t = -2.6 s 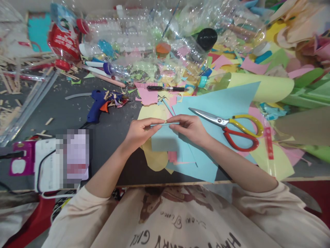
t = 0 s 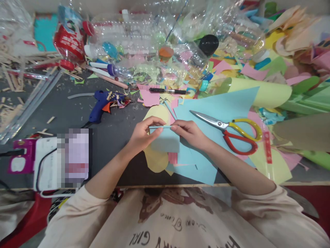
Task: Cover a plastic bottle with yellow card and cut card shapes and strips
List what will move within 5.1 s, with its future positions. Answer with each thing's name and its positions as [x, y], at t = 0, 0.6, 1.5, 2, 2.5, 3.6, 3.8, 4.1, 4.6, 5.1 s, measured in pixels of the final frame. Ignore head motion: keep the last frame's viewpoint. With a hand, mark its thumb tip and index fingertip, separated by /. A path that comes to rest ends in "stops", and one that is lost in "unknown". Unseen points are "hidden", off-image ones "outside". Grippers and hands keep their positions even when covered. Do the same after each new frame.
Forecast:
right hand: [170, 127]/[175, 135] [167, 129]/[170, 134] [167, 128]/[169, 131] [168, 127]/[168, 131] [168, 130]/[166, 133] [167, 128]/[168, 131] [168, 127]/[169, 129] [169, 127]/[169, 128] [174, 121]/[172, 123] [167, 127]/[170, 130]

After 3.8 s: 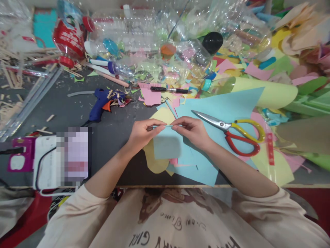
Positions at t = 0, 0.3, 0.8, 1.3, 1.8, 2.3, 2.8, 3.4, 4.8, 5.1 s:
right hand: [169, 127]/[170, 129] [170, 127]/[170, 127] [175, 121]/[173, 123] [169, 127]/[171, 130] [168, 128]/[170, 129] [170, 127]/[172, 131] [170, 125]/[170, 132] [169, 127]/[170, 129] [170, 127]/[173, 133] [168, 128]/[173, 134]

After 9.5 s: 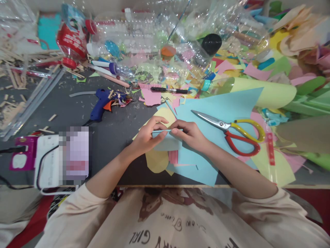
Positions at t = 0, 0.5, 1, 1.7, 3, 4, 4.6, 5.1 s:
small light blue card piece: [167, 139] [168, 139] [168, 136] [168, 134] [167, 127] [173, 132] [173, 132] [168, 134]
left hand: [170, 132]/[167, 125] [166, 128]/[165, 124] [169, 131]/[163, 123] [167, 128]/[163, 121] [168, 129]/[160, 120] [176, 153]/[172, 114] [176, 150]/[173, 116] [168, 134]/[167, 115]
right hand: [167, 130]/[169, 135] [168, 130]/[171, 135] [167, 131]/[170, 132] [167, 129]/[169, 132] [167, 128]/[170, 129] [168, 128]/[180, 136] [168, 130]/[180, 137] [166, 139]/[179, 141]

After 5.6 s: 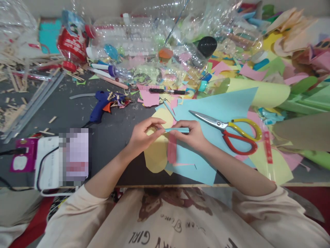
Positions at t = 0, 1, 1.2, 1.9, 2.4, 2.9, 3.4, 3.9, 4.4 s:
small light blue card piece: [176, 130] [171, 124] [171, 125] [177, 119] [178, 116] [180, 111] [182, 109] stops
blue hot glue gun: [102, 103] [102, 103] [102, 103] [103, 102] [105, 99] [136, 107] stops
left hand: [166, 130]/[164, 124] [173, 135]/[165, 132] [173, 137]/[165, 133] [114, 107]/[103, 99] [115, 109]/[103, 104] [140, 119]/[132, 106] [139, 122]/[135, 109] stops
right hand: [167, 131]/[172, 135] [166, 129]/[171, 131] [166, 130]/[171, 132] [174, 121]/[180, 123] [176, 119]/[182, 120] [178, 113]/[184, 115] [178, 112]/[185, 113] stops

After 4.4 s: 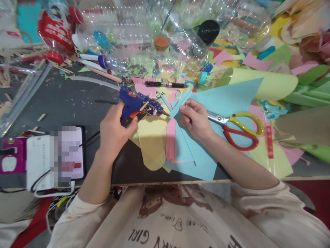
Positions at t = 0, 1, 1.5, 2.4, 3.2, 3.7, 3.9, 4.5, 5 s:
small light blue card piece: [180, 104] [170, 117] [167, 122] [171, 115] [179, 105] [180, 104] [176, 107] stops
blue hot glue gun: [133, 104] [131, 103] [129, 101] [131, 103] [132, 104] [132, 104] [132, 104] [132, 104] [113, 95]
left hand: [132, 118]/[130, 105] [131, 116]/[128, 104] [131, 115]/[126, 104] [132, 115]/[128, 103] [132, 116]/[130, 105] [132, 115]/[131, 104] [132, 115]/[131, 104] [132, 115]/[130, 105] [121, 110]/[110, 100]
right hand: [177, 106]/[184, 107] [166, 120]/[174, 121] [165, 127]/[172, 126] [167, 119]/[175, 119] [177, 107]/[182, 110] [179, 106]/[184, 109] [173, 110]/[180, 112] stops

